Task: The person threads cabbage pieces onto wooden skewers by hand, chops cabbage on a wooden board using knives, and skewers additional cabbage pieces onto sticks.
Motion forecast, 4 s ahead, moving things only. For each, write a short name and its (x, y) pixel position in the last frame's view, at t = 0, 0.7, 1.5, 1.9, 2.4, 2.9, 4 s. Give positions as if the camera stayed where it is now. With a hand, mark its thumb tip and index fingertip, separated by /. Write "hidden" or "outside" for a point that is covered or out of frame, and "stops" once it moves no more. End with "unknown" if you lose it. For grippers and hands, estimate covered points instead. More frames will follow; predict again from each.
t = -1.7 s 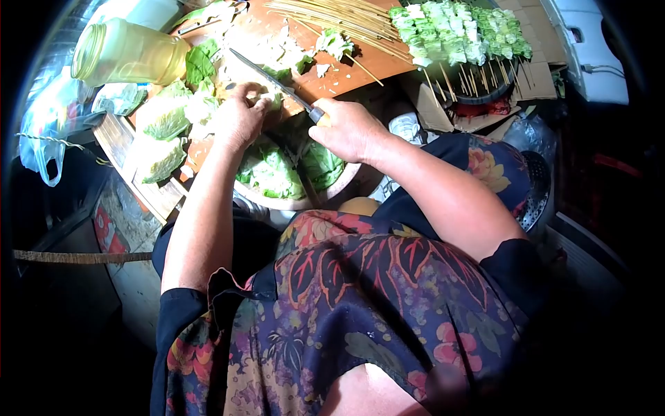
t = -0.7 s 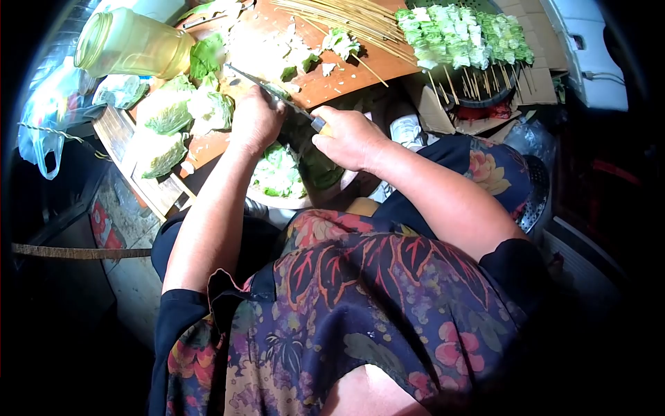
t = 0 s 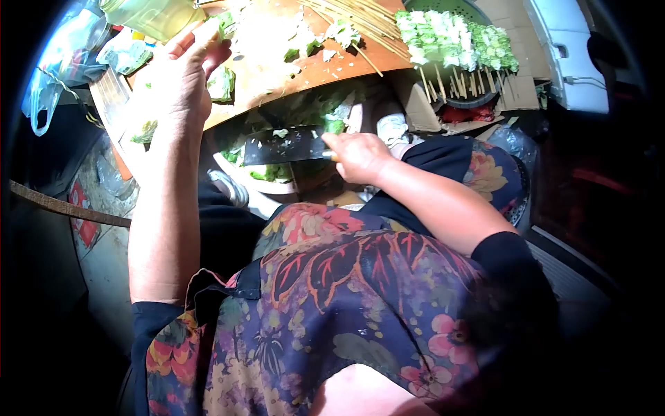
wooden skewer threaded with cabbage: (343, 34) (340, 34) (286, 70) (282, 69) (289, 57) (318, 23) (298, 44)
small cabbage piece: (221, 25) (243, 50) (217, 40) (228, 37) (264, 41) hidden hidden
left hand: (209, 33)/(205, 24) (250, 54)/(243, 36) (221, 46)/(214, 39) (232, 46)/(222, 34) (252, 53)/(260, 34) (285, 49)/(279, 49) (236, 17)/(230, 12)
right hand: (340, 158)/(333, 144) (358, 57)/(364, 59) (327, 98)/(328, 97) (317, 99)/(320, 101) (322, 83)/(326, 86) (346, 54)/(349, 59) (329, 78)/(331, 78)

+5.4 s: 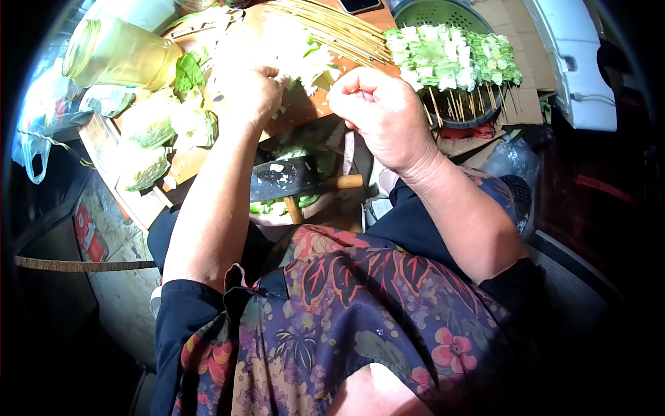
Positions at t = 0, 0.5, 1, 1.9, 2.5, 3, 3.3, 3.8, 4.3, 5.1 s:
cleaver with wooden handle: (293, 179) (293, 179) (293, 179) (293, 179) (293, 179) (287, 175) (294, 168) (321, 141) (329, 136) (329, 136)
narrow knife with wooden handle: (292, 206) (292, 206) (292, 206) (292, 206) (292, 206) (292, 206) (292, 206) (292, 206) (273, 187) (308, 252)
wooden skewer threaded with cabbage: (306, 62) (294, 71) (260, 105) (248, 94) (224, 104) (194, 144) (181, 154) (180, 150) (186, 151) (197, 196)
left hand: (286, 74)/(273, 72) (260, 64)/(260, 57) (201, 60)/(198, 52) (193, 74)/(194, 55) (184, 95)/(185, 95) (152, 135)/(158, 119) (140, 150)/(147, 129) (143, 148)/(148, 132) (151, 149)/(155, 133) (179, 206)/(165, 190)
right hand: (335, 99)/(336, 105) (326, 110)/(327, 114) (300, 142)/(303, 144) (291, 143)/(296, 146) (289, 139)/(297, 137) (324, 188)/(323, 178) (337, 183)/(335, 174) (344, 170)/(347, 160) (285, 213)/(283, 199) (331, 236)/(313, 219)

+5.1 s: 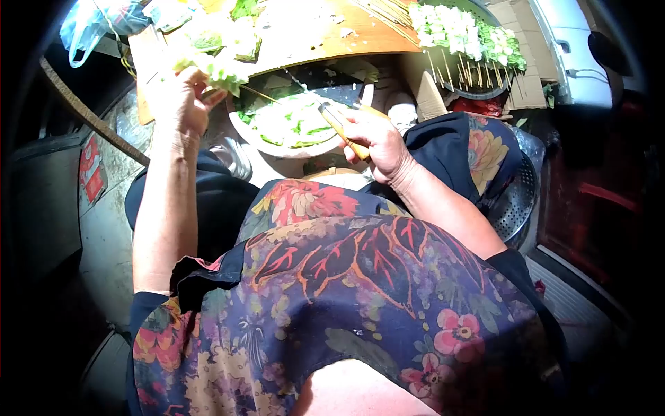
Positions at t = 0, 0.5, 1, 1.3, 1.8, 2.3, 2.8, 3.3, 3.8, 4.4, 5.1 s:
narrow knife with wooden handle: (325, 112) (303, 111) (288, 133) (287, 134) (303, 129) (300, 126) (307, 117) (301, 125) (311, 104) (288, 121) (310, 115)
wooden skewer threaded with cabbage: (221, 75) (278, 120) (281, 124) (278, 125) (266, 121) (276, 124) (249, 111) (269, 120) (259, 106) (270, 115) (248, 109)
left hand: (202, 73)/(194, 61) (266, 125)/(260, 102) (277, 127)/(268, 113) (272, 131)/(265, 114) (245, 120)/(240, 114) (265, 124)/(255, 115) (230, 113)/(224, 106) (253, 123)/(249, 107) (252, 108)/(246, 98) (266, 110)/(255, 102) (241, 101)/(233, 94)
right hand: (348, 126)/(331, 115) (329, 147)/(331, 127) (323, 156)/(317, 128) (323, 155)/(316, 127) (339, 152)/(331, 122) (334, 147)/(328, 121) (338, 144)/(338, 117) (333, 148)/(330, 118) (334, 133)/(335, 114) (329, 147)/(327, 118) (337, 140)/(339, 115)

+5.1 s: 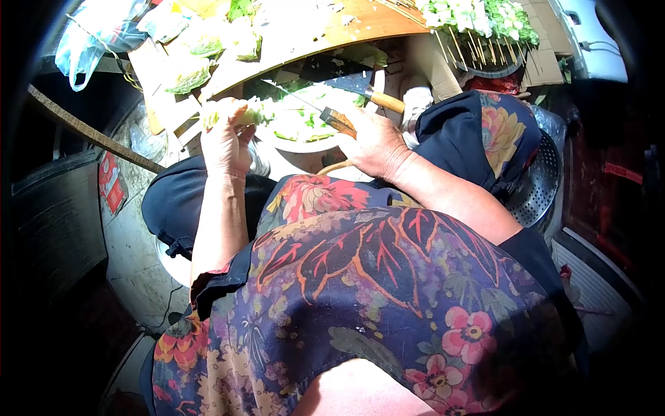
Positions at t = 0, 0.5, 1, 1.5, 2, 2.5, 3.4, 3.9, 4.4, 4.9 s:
cleaver with wooden handle: (357, 86) (357, 86) (357, 86) (357, 86) (357, 86) (357, 86) (342, 81) (331, 66) (291, 24) (272, 31)
narrow knife with wooden handle: (316, 109) (324, 108) (309, 134) stops
wooden skewer threaded with cabbage: (244, 113) (251, 115) (278, 116) outside (505, 19) (501, 18) (499, 8) stops
pale cabbage wedge: (244, 42) (244, 42) (244, 42) (244, 42) hidden hidden (233, 42) (241, 40) (261, 41) (261, 43)
left hand: (238, 106)/(230, 100) (248, 113)/(240, 105) (266, 112)/(260, 100) (232, 36)/(237, 26) (256, 23)/(257, 20) (260, 27)/(263, 25) (215, 47)/(206, 47) (232, 38)/(227, 37) (254, 36)/(249, 36) (252, 40)/(242, 36)
right hand: (340, 134)/(341, 108) (343, 129)/(335, 109) (328, 144)/(322, 139) (512, 31)/(508, 33) (507, 48)/(506, 49) (505, 45)/(508, 47) (371, 97)/(370, 94) (376, 77)/(377, 73) (318, 39)/(335, 37) (298, 47)/(315, 48)

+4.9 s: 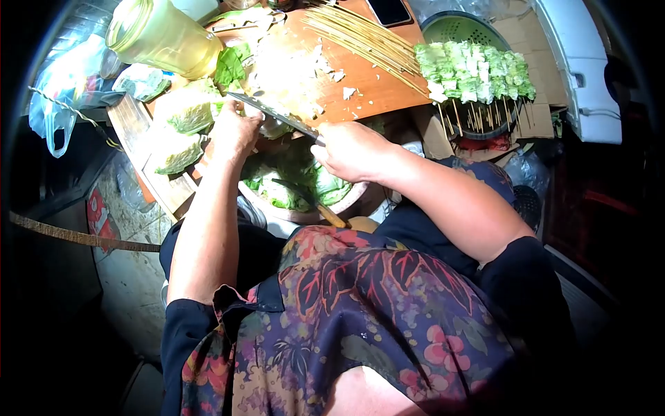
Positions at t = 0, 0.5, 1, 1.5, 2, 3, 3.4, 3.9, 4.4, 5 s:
cleaver with wooden handle: (283, 120) (298, 86) (294, 116) (289, 132) (281, 130) (312, 86) (326, 94) (347, 67) (343, 151) (312, 111)
pale cabbage wedge: (265, 116) (266, 119) (260, 121) (260, 123) (263, 124) (246, 118) (246, 115) (245, 115) (249, 114) (273, 96)
left hand: (255, 114)/(242, 105) (258, 127)/(258, 101) (257, 122)/(257, 123) (260, 124)/(257, 124) (261, 121)/(260, 123) (248, 122)/(247, 118) (247, 121)/(248, 117) (245, 120)/(249, 117) (248, 113)/(251, 111) (272, 93)/(270, 93)
right hand: (315, 151)/(330, 144) (317, 123)/(329, 128) (322, 158)/(331, 163) (313, 179)/(324, 177) (305, 174)/(318, 174) (342, 127)/(355, 128) (361, 122)/(371, 115) (374, 99)/(387, 96) (391, 159)/(388, 151) (343, 148)/(358, 148)

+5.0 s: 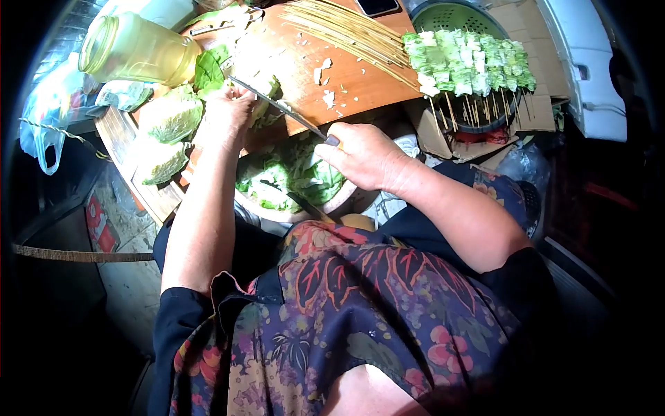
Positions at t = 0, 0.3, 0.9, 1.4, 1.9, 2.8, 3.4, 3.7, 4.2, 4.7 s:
cleaver with wooden handle: (289, 112) (286, 106) (281, 101) (276, 118) (276, 114) (267, 116) (263, 127) (258, 124) (257, 130) (294, 168)
pale cabbage wedge: (255, 96) (256, 94) (253, 97) (250, 101) (252, 100) (244, 106) (235, 107) (233, 108) (224, 115) (218, 110)
left hand: (252, 93)/(251, 92) (252, 91)/(250, 92) (254, 102)/(245, 106) (247, 109)/(246, 106) (249, 107)/(249, 110) (245, 117)/(240, 116) (243, 118)/(239, 119) (243, 118)/(237, 121) (235, 128)/(236, 128) (196, 122)/(194, 113)
right hand: (320, 150)/(339, 148) (317, 144)/(338, 144) (308, 136)/(323, 138) (312, 157)/(331, 156) (308, 149)/(329, 154) (295, 151)/(316, 155) (299, 158)/(319, 157) (289, 152)/(309, 151) (291, 160)/(309, 156) (339, 187)/(340, 174)

